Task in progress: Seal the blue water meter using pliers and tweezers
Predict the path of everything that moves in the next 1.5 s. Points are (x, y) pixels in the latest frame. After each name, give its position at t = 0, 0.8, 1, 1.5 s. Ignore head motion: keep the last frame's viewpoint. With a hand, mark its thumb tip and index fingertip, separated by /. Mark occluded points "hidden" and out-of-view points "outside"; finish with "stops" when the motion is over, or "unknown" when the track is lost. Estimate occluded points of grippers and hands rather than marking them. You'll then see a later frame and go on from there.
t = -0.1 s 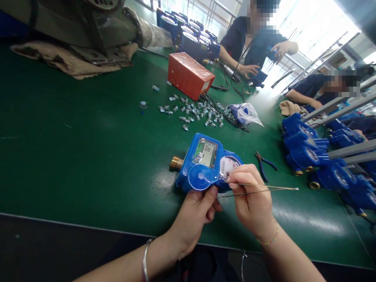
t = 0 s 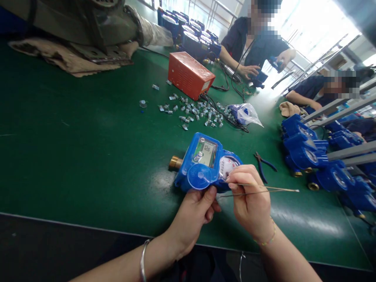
metal tweezers: (258, 190) (260, 197) (256, 189) (247, 174)
left hand: (216, 187)/(218, 196) (216, 188)/(218, 205) (217, 188)/(219, 204) (219, 189)/(226, 202)
right hand: (233, 185)/(228, 187) (230, 186)/(225, 187) (230, 182)/(225, 188) (228, 179)/(223, 181)

